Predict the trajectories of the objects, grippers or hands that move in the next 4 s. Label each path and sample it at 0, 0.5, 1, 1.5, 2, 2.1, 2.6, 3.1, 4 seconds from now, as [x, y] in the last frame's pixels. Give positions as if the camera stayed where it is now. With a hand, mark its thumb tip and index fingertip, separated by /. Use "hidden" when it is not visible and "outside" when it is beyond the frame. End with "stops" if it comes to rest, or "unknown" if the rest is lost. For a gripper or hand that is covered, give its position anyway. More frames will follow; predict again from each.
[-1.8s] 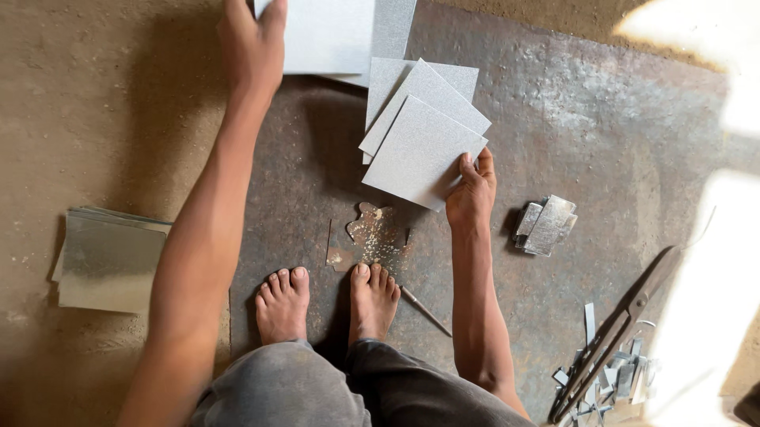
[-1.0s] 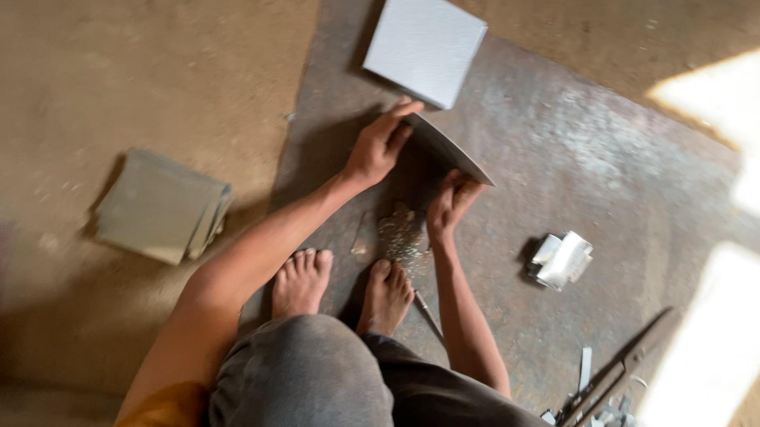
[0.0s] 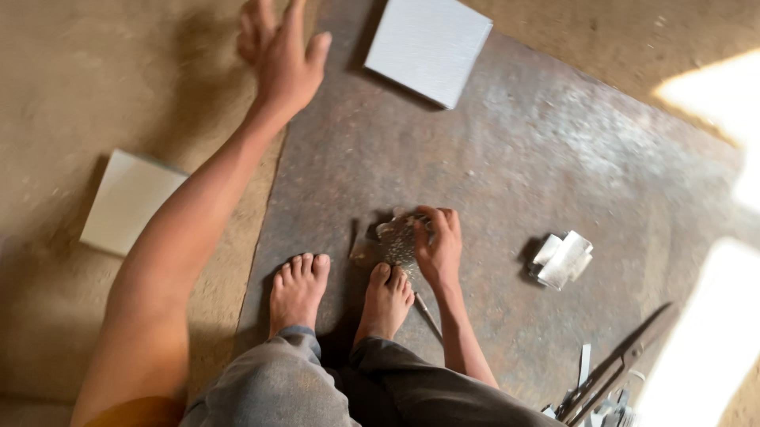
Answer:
rusty shaped metal template: [392, 241] [394, 246] [393, 247] [420, 197] [415, 195] [415, 197] [397, 238] stops
thin metal scriber: [429, 318] [429, 318] [429, 318] [429, 318] [429, 318] [429, 318] [428, 318] [452, 331] [452, 332]
bright square metal sheet: [427, 50] [414, 106] [397, 233] [424, 188] [414, 184] [414, 186] [403, 233] stops
left hand: [326, 33]/outside [364, 101]/[361, 84] [348, 245]/[349, 218] [366, 194]/[368, 158] [374, 228]/[384, 189] [373, 233]/[383, 194] [359, 272]/[369, 240] [397, 294]/[405, 269] [398, 288]/[409, 266]
right hand: [420, 224]/[423, 209] [413, 245]/[414, 230] [426, 258]/[432, 250] [442, 220]/[452, 210] [425, 236]/[439, 215] [426, 239]/[438, 218] [421, 328]/[439, 325] [437, 312]/[444, 317] [433, 304]/[435, 308]

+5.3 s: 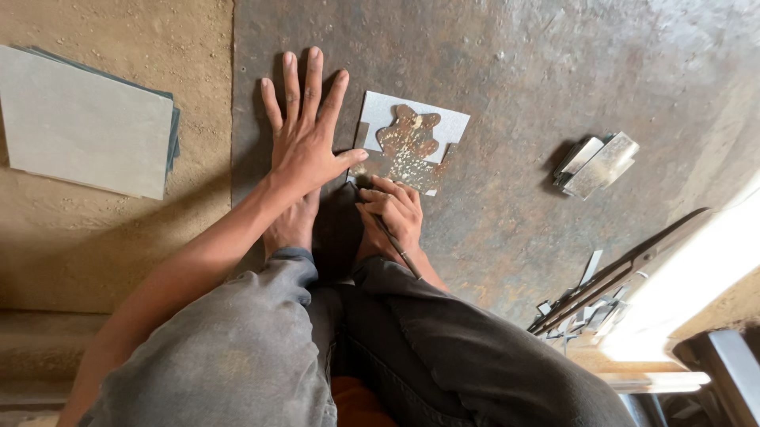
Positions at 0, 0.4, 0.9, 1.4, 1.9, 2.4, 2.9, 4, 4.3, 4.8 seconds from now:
thin metal scriber: [389, 237] [388, 241] [438, 128] [432, 161] [443, 183] [389, 147] [432, 123] [508, 143] [469, 183] [474, 202]
left hand: [362, 158]/[341, 71] [364, 162]/[346, 77] [361, 139]/[360, 54] [361, 151]/[360, 65] [359, 154]/[359, 75] [410, 200]/[447, 169] [390, 184]/[448, 162] [396, 190]/[419, 160] [405, 209]/[425, 168] [405, 215]/[422, 175]
right hand: [358, 201]/[367, 204] [364, 205]/[367, 206] [397, 124]/[407, 122] [394, 147]/[406, 148] [400, 175]/[407, 171] [396, 170]/[385, 157] [424, 142]/[411, 137] [456, 135]/[471, 135] [441, 152]/[452, 157] [444, 173]/[455, 180]

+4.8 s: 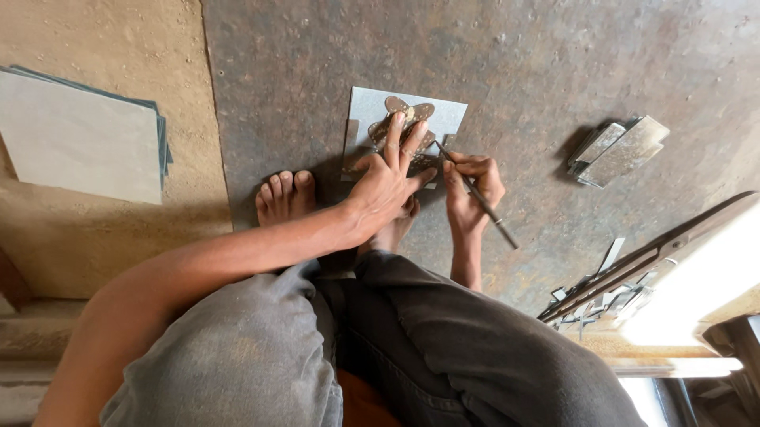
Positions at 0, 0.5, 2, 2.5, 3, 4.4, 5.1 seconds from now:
thin metal scriber: [476, 196] [485, 159] [441, 227] stops
bright square metal sheet: [403, 135] [403, 135] [408, 141] outside [493, 6] [73, 111] [90, 136]
left hand: [408, 205]/[427, 163] [413, 177]/[444, 149] [354, 43]/[357, 41] outside outside [61, 155]/[32, 135] [123, 4]/outside
right hand: [448, 162]/[460, 169] [468, 152]/[465, 158] [475, 132]/[477, 131] outside [554, 26]/outside [414, 106]/[419, 72] [428, 103]/[418, 83]

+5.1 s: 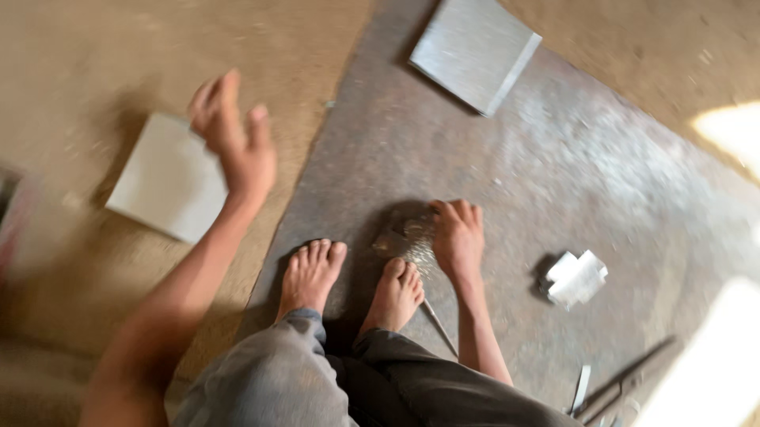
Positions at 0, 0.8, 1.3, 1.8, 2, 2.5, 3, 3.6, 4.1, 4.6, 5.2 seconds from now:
rusty shaped metal template: [407, 237] [412, 251] [427, 222] [443, 190] [438, 202] [420, 231] stops
thin metal scriber: [439, 325] [439, 325] [439, 325] [439, 325] [439, 325] [424, 330] [455, 335] [451, 330] [454, 329] [462, 329] [435, 321]
shiny grey square metal sheet: [471, 53] [421, 241] [438, 194] [449, 182] [443, 195] [424, 228] stops
left hand: [263, 110]/[233, 80] [367, 249]/[367, 232] [398, 182]/[408, 163] [397, 218]/[414, 180] [391, 235]/[406, 196] [374, 262]/[384, 232] [408, 299]/[414, 272] [405, 295]/[412, 275] [407, 297]/[414, 274] [404, 305]/[408, 286] [397, 254]/[403, 235]
right hand: [439, 219]/[433, 203] [460, 269]/[466, 251] [466, 222]/[466, 217] [444, 233]/[465, 211] [438, 249]/[456, 226] [426, 343]/[440, 348] [433, 306]/[439, 309] [436, 302]/[438, 301] [435, 299]/[440, 303] [439, 299]/[445, 301] [403, 289]/[413, 290]

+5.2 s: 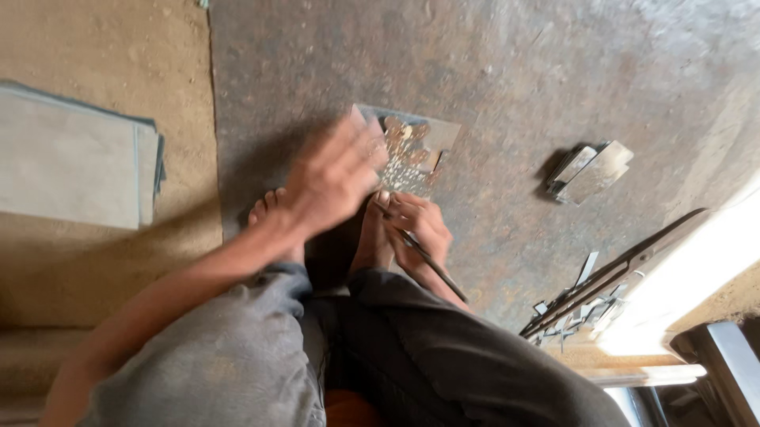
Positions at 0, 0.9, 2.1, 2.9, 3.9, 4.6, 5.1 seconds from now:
thin metal scriber: [423, 254] [383, 251] [404, 211] [384, 135] [486, 143] [463, 190] [473, 210]
left hand: [375, 178]/[377, 155] [352, 175]/[332, 90] [356, 160]/[344, 77] [396, 200]/[433, 165] [397, 197]/[419, 155] [403, 212]/[409, 166] [396, 189]/[428, 169]
right hand: [387, 219]/[396, 222] [360, 219]/[359, 218] [369, 181]/[376, 182] [377, 151]/[383, 150] [433, 141]/[442, 137] [438, 152]/[446, 155] [438, 177]/[448, 180]

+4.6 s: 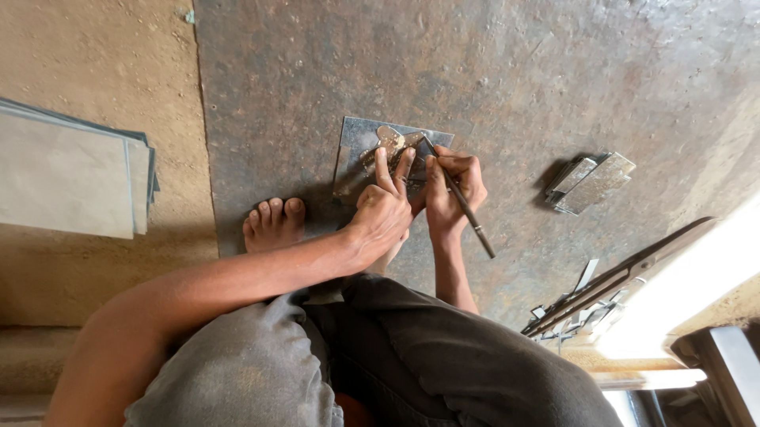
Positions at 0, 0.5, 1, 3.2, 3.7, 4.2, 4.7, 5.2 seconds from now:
thin metal scriber: [460, 198] [469, 218] [473, 187] [428, 245] stops
shiny grey square metal sheet: [389, 163] [389, 163] [389, 163] [466, 55] [464, 43] [468, 61] [450, 87] [461, 110]
left hand: [400, 217]/[407, 171] [392, 195]/[426, 174] [397, 199]/[432, 169] unknown
right hand: [435, 158]/[443, 162] [435, 183]/[445, 187] [449, 182]/[450, 179] [519, 64]/[530, 51] [514, 54]/[525, 44] [513, 69]/[532, 47] [477, 76]/[489, 65] [452, 100]/[489, 70]

